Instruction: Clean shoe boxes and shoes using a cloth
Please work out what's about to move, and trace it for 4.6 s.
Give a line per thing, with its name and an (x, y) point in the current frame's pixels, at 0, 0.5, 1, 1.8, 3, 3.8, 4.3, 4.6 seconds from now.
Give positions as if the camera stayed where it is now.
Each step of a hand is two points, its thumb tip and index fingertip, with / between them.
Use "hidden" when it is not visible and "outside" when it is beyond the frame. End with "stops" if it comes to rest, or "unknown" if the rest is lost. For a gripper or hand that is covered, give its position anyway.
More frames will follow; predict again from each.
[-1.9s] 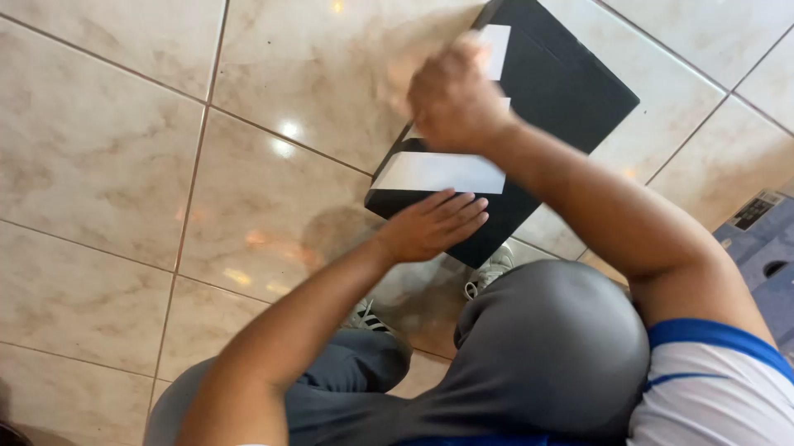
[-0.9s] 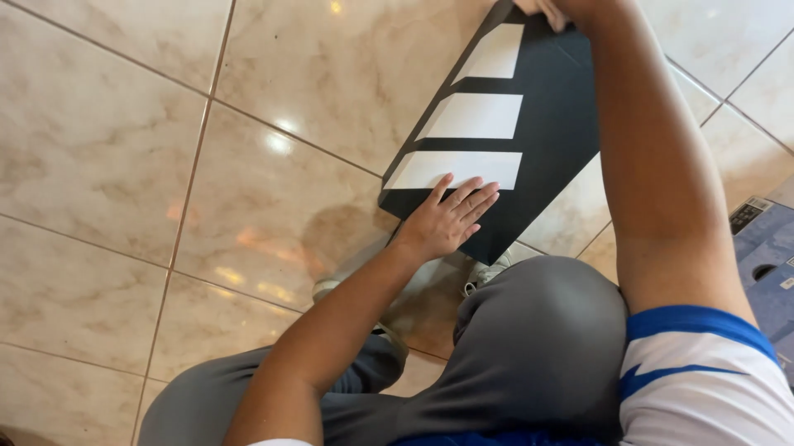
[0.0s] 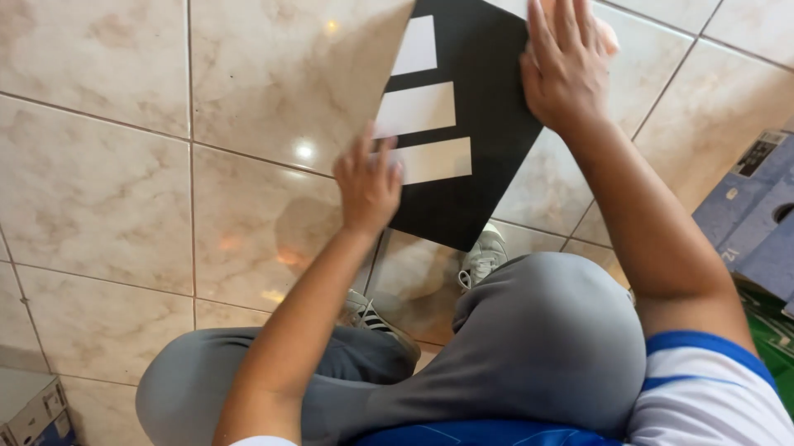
black shoe box with white stripes: (462, 118) (464, 119) (470, 124) (518, 116) (519, 119) (653, 121) (590, 148) (558, 123)
pale peach cloth: (593, 35) (498, 113) (534, 174) (562, 32) (597, 188) (749, 163) (545, 31) (433, 125)
left hand: (403, 166)/(400, 138) (377, 147)/(375, 119) (387, 153)/(381, 127) (481, 179)/(490, 126) (478, 207)/(489, 145) (554, 175)/(623, 77) (510, 124)/(511, 18) (452, 109)/(428, 25)
right hand: (518, 62)/(517, 12) (496, 149)/(507, 119) (525, 194)/(511, 193) (568, 8)/(544, 30) (597, 199)/(593, 185) (782, 161)/outside (540, 51)/(569, 29) (432, 116)/(416, 116)

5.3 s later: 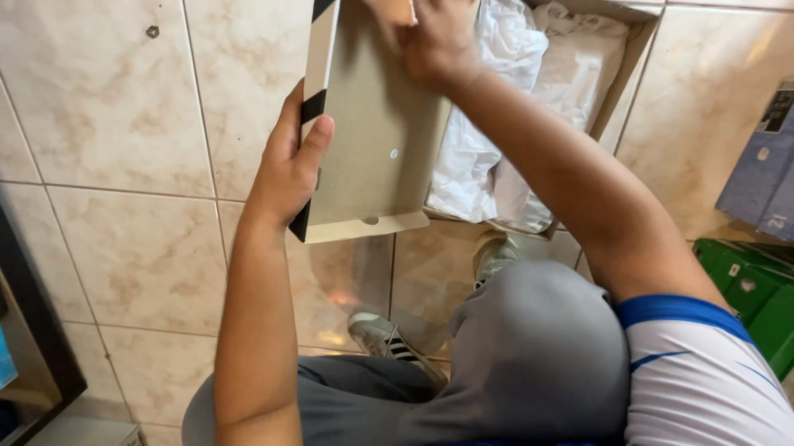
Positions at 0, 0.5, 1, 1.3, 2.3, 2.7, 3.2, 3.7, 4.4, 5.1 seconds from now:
black shoe box with white stripes: (459, 118) (523, 134) (549, 109) (551, 104) outside hidden hidden outside outside outside
pale peach cloth: (395, 15) (575, 112) (610, 251) (580, 210) outside outside outside outside outside outside
left hand: (327, 120)/(319, 76) (403, 148)/(415, 99) (479, 138)/(439, 112) (478, 133)/(443, 110) outside unknown
right hand: (410, 43)/(400, 25) (616, 117)/(596, 124) (608, 196)/(611, 216) (555, 176)/(562, 161) outside outside unknown

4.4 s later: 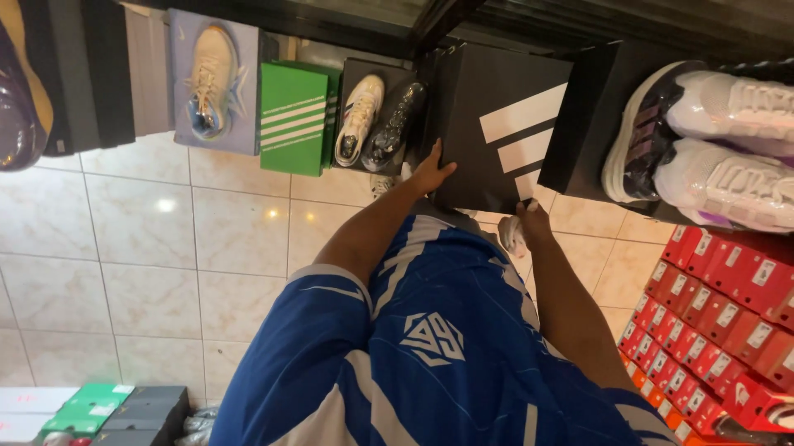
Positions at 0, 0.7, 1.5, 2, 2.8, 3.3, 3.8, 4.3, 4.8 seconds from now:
black shoe box with white stripes: (499, 130) (504, 110) (653, 276) stops
pale peach cloth: (514, 235) (509, 226) (486, 215) (557, 241) (750, 251) (761, 301) outside (749, 285) outside
white plastic-wrapped running shoe: (732, 186) (732, 186) hidden hidden (716, 185) outside (664, 107) (786, 164) (763, 252)
left hand: (457, 165)/(440, 141) (457, 155)/(440, 131) (402, 151)/(392, 146) (514, 173)/(521, 166) (640, 169)/(616, 161) (694, 239)/(715, 126) (617, 188)/(624, 154) (688, 252)/(730, 192) (717, 294)/(712, 277)
right hand: (517, 204)/(520, 205) (521, 196)/(524, 197) (491, 199)/(494, 191) (563, 230)/(586, 218) (778, 240)/outside outside (741, 358)/outside (664, 292)/(721, 294) (779, 274)/outside

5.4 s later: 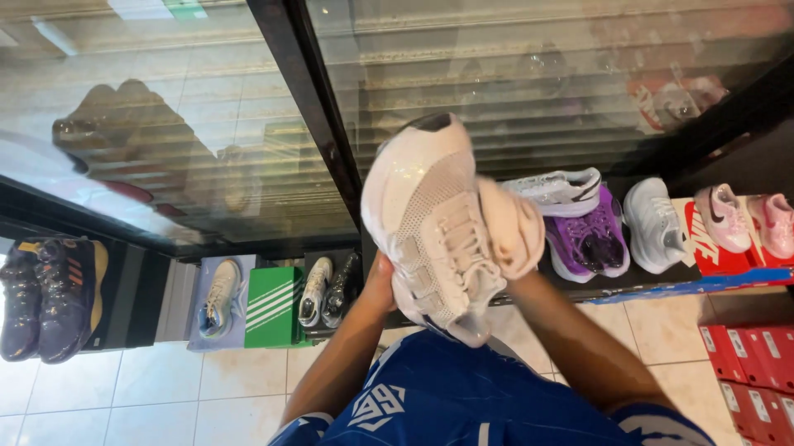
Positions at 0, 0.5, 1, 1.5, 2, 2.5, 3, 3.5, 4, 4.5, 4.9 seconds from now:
pale peach cloth: (511, 229) (513, 269) (571, 268) (480, 269) (382, 327) (406, 295) (503, 209) (462, 278) (417, 307) (433, 298) (630, 200)
white plastic-wrapped running shoe: (432, 223) (424, 184) (552, 188) (453, 228) (465, 240) (465, 229) (466, 208) (440, 237) (379, 253) (380, 247) (377, 263)
left hand: (407, 251)/(433, 240) (424, 256)/(411, 216) (469, 272)/(435, 178) (414, 271)/(426, 224) (401, 272)/(426, 248) (410, 254)/(425, 229) (451, 242)/(424, 204) (436, 286)/(425, 241) (390, 290)/(385, 259) (397, 285)/(389, 260) (507, 251)/(509, 250)
right hand: (474, 187)/(479, 137) (507, 279)/(522, 221) (530, 238)/(563, 230) (455, 294)/(468, 259) (413, 354)/(385, 355) (425, 308)/(404, 295) (515, 214)/(514, 188) (460, 267)/(461, 256) (428, 294)/(431, 291) (442, 289)/(443, 286) (643, 210)/(647, 194)

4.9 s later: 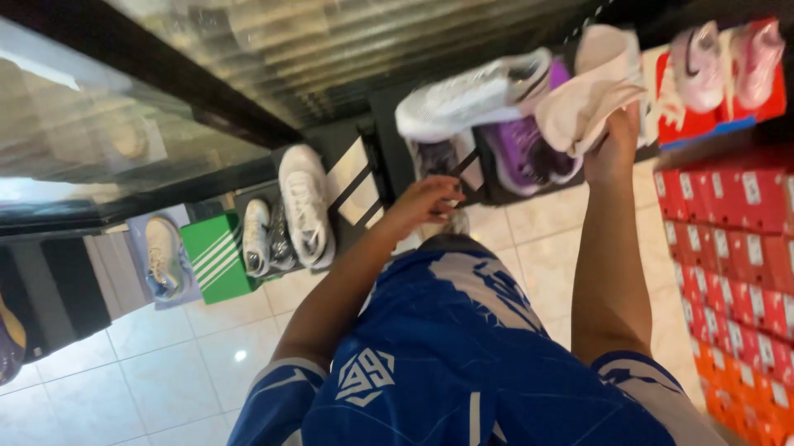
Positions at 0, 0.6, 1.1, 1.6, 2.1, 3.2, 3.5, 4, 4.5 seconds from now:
pale peach cloth: (589, 97) (526, 74) (476, 144) (417, 185) (344, 232) (412, 242) (471, 204) (377, 238) (322, 177)
white plastic-wrapped running shoe: (474, 97) (468, 99) (438, 147) (333, 160) (296, 164) (273, 173) (367, 138) (327, 159) (320, 167)
left hand: (446, 183)/(450, 177) (471, 83)/(460, 108) (430, 179)/(419, 153) (310, 238)/(297, 174) (340, 251)/(273, 209) (336, 257)/(229, 210) (304, 330)/(243, 212) (315, 205)/(288, 157) (347, 226)/(280, 184)
right hand: (604, 110)/(611, 85) (537, 71)/(527, 55) (474, 137)/(461, 109) (410, 188)/(400, 150) (353, 252)/(323, 234) (408, 241)/(393, 179) (409, 232)/(418, 185) (377, 270)/(377, 263) (320, 210)/(300, 214)

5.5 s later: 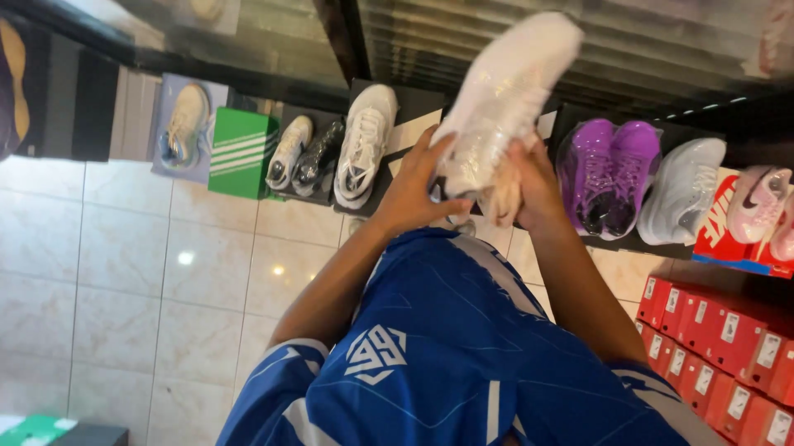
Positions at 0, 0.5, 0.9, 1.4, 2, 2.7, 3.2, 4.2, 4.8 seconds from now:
pale peach cloth: (506, 192) (439, 192) (434, 183) (430, 195) (406, 201) (332, 220) (304, 205) (305, 199) (290, 160)
white plastic-wrapped running shoe: (502, 111) (423, 145) (419, 138) (415, 142) (408, 144) stops
small white soccer cleat: (289, 151) (289, 151) (289, 151) (289, 151) (289, 151) (289, 151) (289, 151) (294, 139) (242, 138)
left hand: (472, 211)/(455, 137) (414, 200)/(398, 161) (407, 181)/(394, 152) (394, 199)/(398, 173) (371, 222)/(373, 207) (328, 238)/(328, 228) (308, 184)/(298, 176) (303, 164)/(283, 146) (254, 162)/(228, 144)
right hand: (512, 149)/(513, 126) (427, 173)/(436, 155) (420, 169)/(436, 147) (419, 179)/(435, 159) (401, 190)/(427, 172) (322, 231)/(333, 200) (298, 213)/(316, 197) (298, 212)/(316, 196) (280, 172)/(297, 157)

